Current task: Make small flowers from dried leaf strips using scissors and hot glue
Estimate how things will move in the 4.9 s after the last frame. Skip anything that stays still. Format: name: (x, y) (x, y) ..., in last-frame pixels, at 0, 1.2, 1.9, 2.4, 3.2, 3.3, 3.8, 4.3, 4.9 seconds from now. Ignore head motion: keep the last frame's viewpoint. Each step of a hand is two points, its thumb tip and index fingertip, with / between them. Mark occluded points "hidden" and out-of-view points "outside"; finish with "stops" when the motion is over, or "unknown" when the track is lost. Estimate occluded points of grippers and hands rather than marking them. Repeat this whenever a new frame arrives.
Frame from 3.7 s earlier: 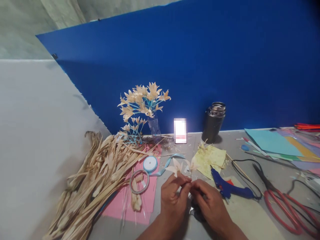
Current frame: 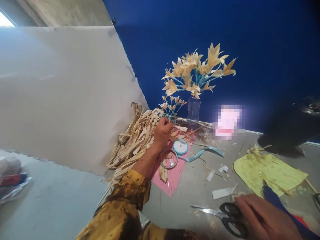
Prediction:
thin dried leaf strip: hidden hidden (196, 131) (210, 168) (213, 178) (214, 182) (218, 181) (216, 173) (223, 175)
left hand: (171, 126)/(173, 127) (201, 142)/(202, 143) (197, 134)/(194, 133) (211, 162)/(201, 161) (217, 162)/(214, 162) (220, 165)/(217, 166) (226, 173)/(221, 177) (214, 167)/(207, 179) (218, 177)/(227, 182)
right hand: (239, 204)/(238, 210) (233, 200)/(233, 208) (232, 194)/(231, 204) (222, 173)/(218, 173) (224, 177)/(221, 171) (222, 180)/(217, 176) (226, 179)/(220, 180) (222, 178)/(218, 180) (221, 175)/(218, 176)

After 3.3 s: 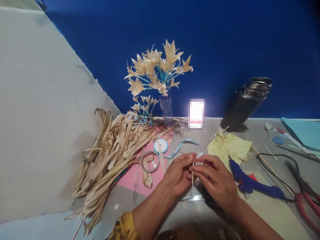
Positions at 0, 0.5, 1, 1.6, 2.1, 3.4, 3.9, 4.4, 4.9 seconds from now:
thin dried leaf strip: (193, 173) (196, 171) (194, 164) (199, 164) stops
left hand: (195, 156)/(193, 157) (200, 162)/(198, 166) (190, 159)/(187, 172) (195, 167)/(202, 169) (195, 165)/(198, 168) (195, 163)/(191, 156) (196, 166)/(193, 166) (196, 164)/(194, 164) (198, 165)/(196, 165)
right hand: (199, 169)/(194, 167) (201, 167)/(197, 169) (199, 167)/(196, 169) (197, 164)/(195, 166) (200, 159)/(199, 167) (198, 165)/(197, 168) stops

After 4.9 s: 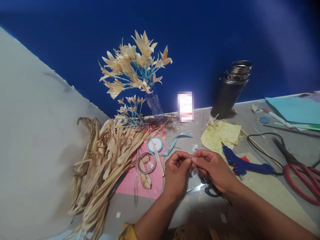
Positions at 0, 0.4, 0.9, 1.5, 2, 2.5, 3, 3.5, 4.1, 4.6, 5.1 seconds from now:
left hand: (192, 158)/(190, 159) (192, 159)/(191, 160) (195, 160)/(191, 161) (195, 161)/(190, 163) (191, 159)/(193, 161) (189, 157)/(188, 162) (184, 154)/(183, 160) (182, 154)/(182, 160) (184, 158)/(185, 163) (179, 155)/(183, 152) (186, 159)/(191, 162)
right hand: (190, 158)/(192, 161) (190, 159)/(194, 162) (189, 158)/(193, 161) (191, 161)/(193, 164) (194, 160)/(194, 163) (193, 157)/(194, 160) (190, 160)/(192, 166) (198, 153)/(193, 155) (192, 160)/(190, 163) stops

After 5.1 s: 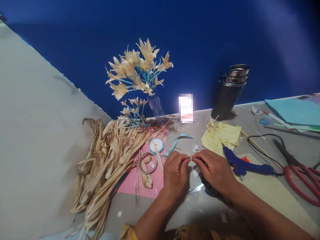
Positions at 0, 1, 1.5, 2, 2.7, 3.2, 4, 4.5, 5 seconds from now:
left hand: (186, 158)/(191, 161) (194, 160)/(190, 155) (189, 162)/(193, 158) (195, 158)/(196, 151) (190, 156)/(193, 152) (190, 158)/(188, 156) (191, 161)/(187, 164) (196, 166)/(189, 166) (193, 159)/(189, 165)
right hand: (194, 158)/(193, 163) (193, 160)/(187, 161) (193, 157)/(194, 164) (194, 156)/(193, 161) (191, 158)/(191, 163) (190, 159)/(189, 164) (190, 165)/(191, 168) (191, 167)/(193, 170) (192, 165)/(194, 170)

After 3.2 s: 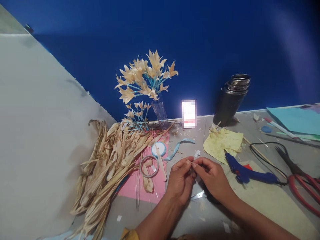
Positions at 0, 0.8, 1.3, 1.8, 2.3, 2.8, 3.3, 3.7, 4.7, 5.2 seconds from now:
thin dried leaf strip: (192, 163) (190, 164) (190, 165) (192, 167) (194, 163) (185, 164) (179, 166) (173, 173) (178, 167) (188, 168)
small black-handled scissors: (203, 194) (203, 194) (203, 194) (203, 194) (203, 194) (203, 194) (205, 195) (210, 183) (209, 186) (208, 191)
left hand: (192, 162)/(191, 160) (194, 165)/(189, 168) (199, 171)/(192, 170) (196, 163)/(192, 170) (197, 167)/(193, 163) (184, 160)/(182, 161) (181, 162)/(178, 165) (175, 176)/(173, 177) (182, 168)/(178, 168) (189, 164)/(186, 167)
right hand: (192, 164)/(192, 169) (193, 170)/(193, 173) (193, 171)/(196, 175) (195, 169)/(196, 175) (195, 164)/(197, 171) (209, 182)/(209, 187) (222, 194)/(215, 194) (220, 192)/(217, 187) (216, 199)/(218, 193) (222, 198)/(217, 194)

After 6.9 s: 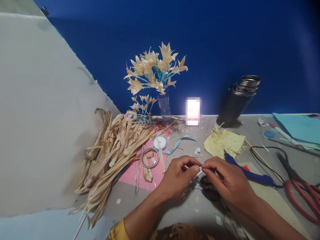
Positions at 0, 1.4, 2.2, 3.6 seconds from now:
left hand: (200, 165)/(203, 170) (203, 168)/(198, 172) (205, 172)/(201, 172) (202, 171)/(199, 169)
right hand: (205, 168)/(203, 173) (202, 163)/(198, 162) (199, 168)/(202, 168) (204, 162)/(196, 158)

